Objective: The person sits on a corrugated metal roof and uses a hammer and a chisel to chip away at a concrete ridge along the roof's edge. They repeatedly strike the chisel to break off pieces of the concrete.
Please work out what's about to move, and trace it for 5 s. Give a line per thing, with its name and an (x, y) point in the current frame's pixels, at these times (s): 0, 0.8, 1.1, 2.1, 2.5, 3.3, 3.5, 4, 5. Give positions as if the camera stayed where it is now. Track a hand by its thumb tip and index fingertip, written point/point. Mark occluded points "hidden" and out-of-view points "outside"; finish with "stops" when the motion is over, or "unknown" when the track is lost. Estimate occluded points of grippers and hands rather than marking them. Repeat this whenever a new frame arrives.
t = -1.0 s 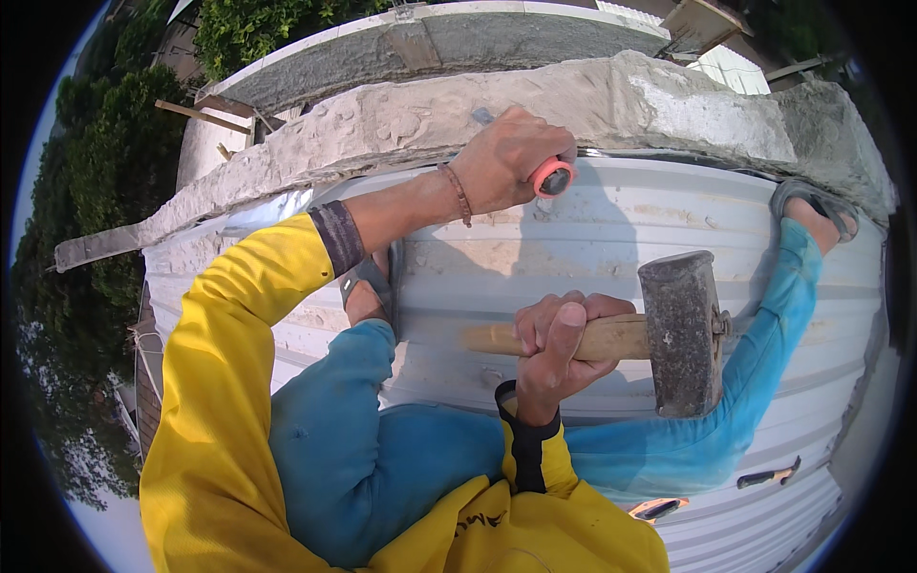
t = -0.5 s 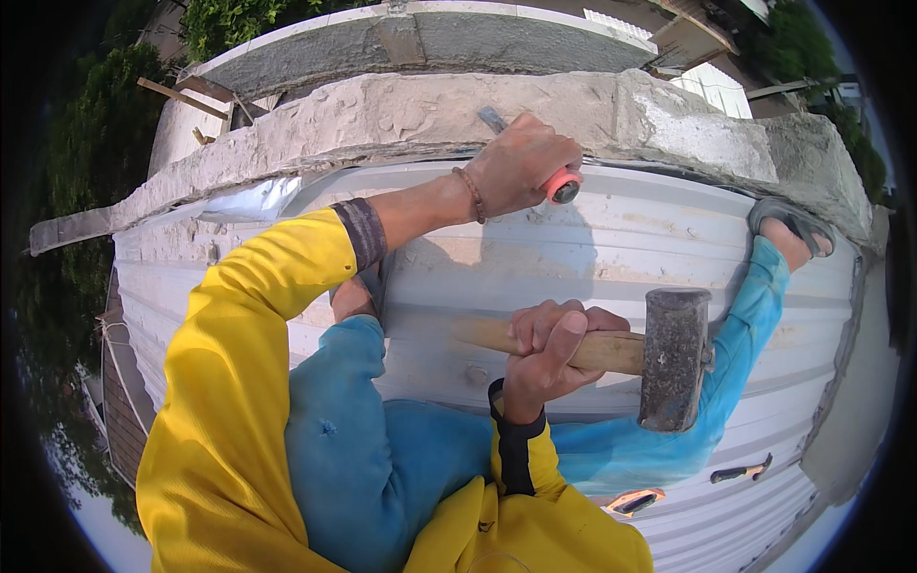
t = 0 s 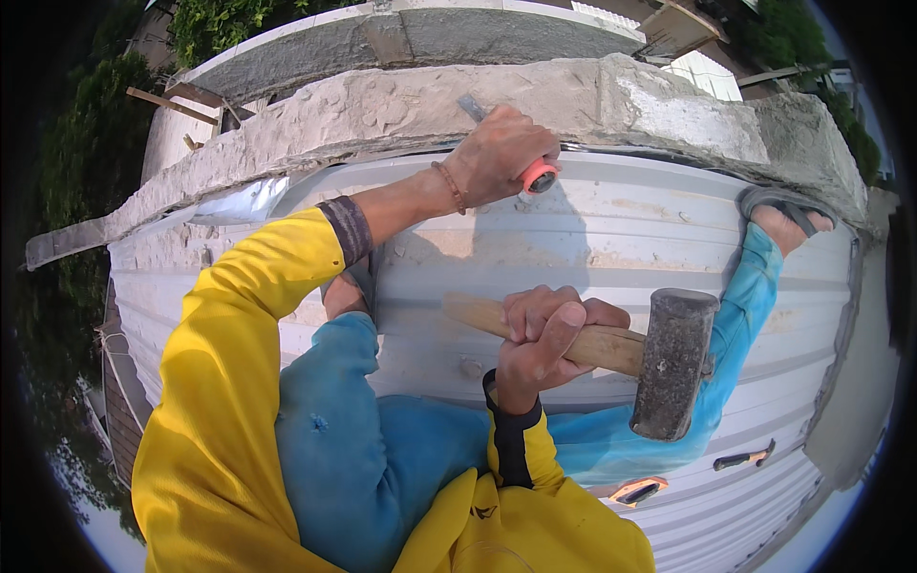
sledgehammer with wooden handle: (645, 355) (510, 269) (561, 328) (505, 271) (484, 229) (603, 437) (529, 282) (512, 278) (657, 438)
chisel with orange grip: (513, 149) (477, 139) (518, 186) (519, 162) (498, 137) (547, 184) (526, 167) (531, 167) (582, 167)
left hand: (547, 176)/(549, 162) (514, 158)/(511, 151) (553, 208)/(550, 194) (554, 190)/(550, 179) (525, 159)/(520, 153) (578, 205)/(574, 195) (563, 188)/(556, 177) (564, 190)/(560, 178) (613, 194)/(619, 184)
right hand: (565, 295)/(568, 306) (464, 265)/(470, 281) (492, 297)/(498, 318) (473, 282)/(472, 291) (458, 260)/(464, 254) (546, 349)/(550, 365) (495, 289)/(487, 297) (470, 291)/(480, 292) (609, 389)/(610, 383)

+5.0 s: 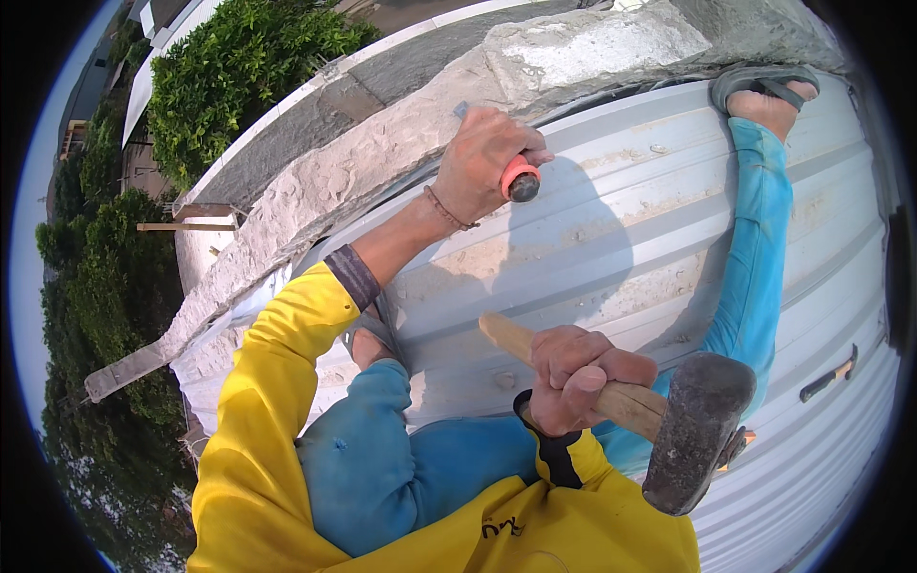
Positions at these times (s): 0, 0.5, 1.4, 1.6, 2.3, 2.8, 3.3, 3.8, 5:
sledgehammer with wooden handle: (659, 417) (608, 310) (558, 248) (659, 392) (545, 248) (545, 265) (536, 275) (536, 290) (526, 240)
chisel with orange grip: (499, 155) (492, 138) (488, 134) (494, 137) (487, 140) (479, 138) (479, 140) (481, 144) (457, 299)
left hand: (545, 165)/(542, 153) (548, 146)/(537, 137) (540, 141)/(528, 135) (544, 144)/(532, 139) (541, 152)/(532, 145) (531, 149)/(520, 141) (528, 153)/(517, 145) (523, 156)/(518, 149) (489, 341)/(492, 329)
right hand: (578, 376)/(590, 367) (519, 299)/(536, 306) (506, 266)/(516, 276) (565, 320)/(575, 310) (508, 264)/(516, 277) (501, 269)/(506, 284) (487, 282)/(500, 281) (484, 280)/(492, 289) (502, 244)/(500, 253)

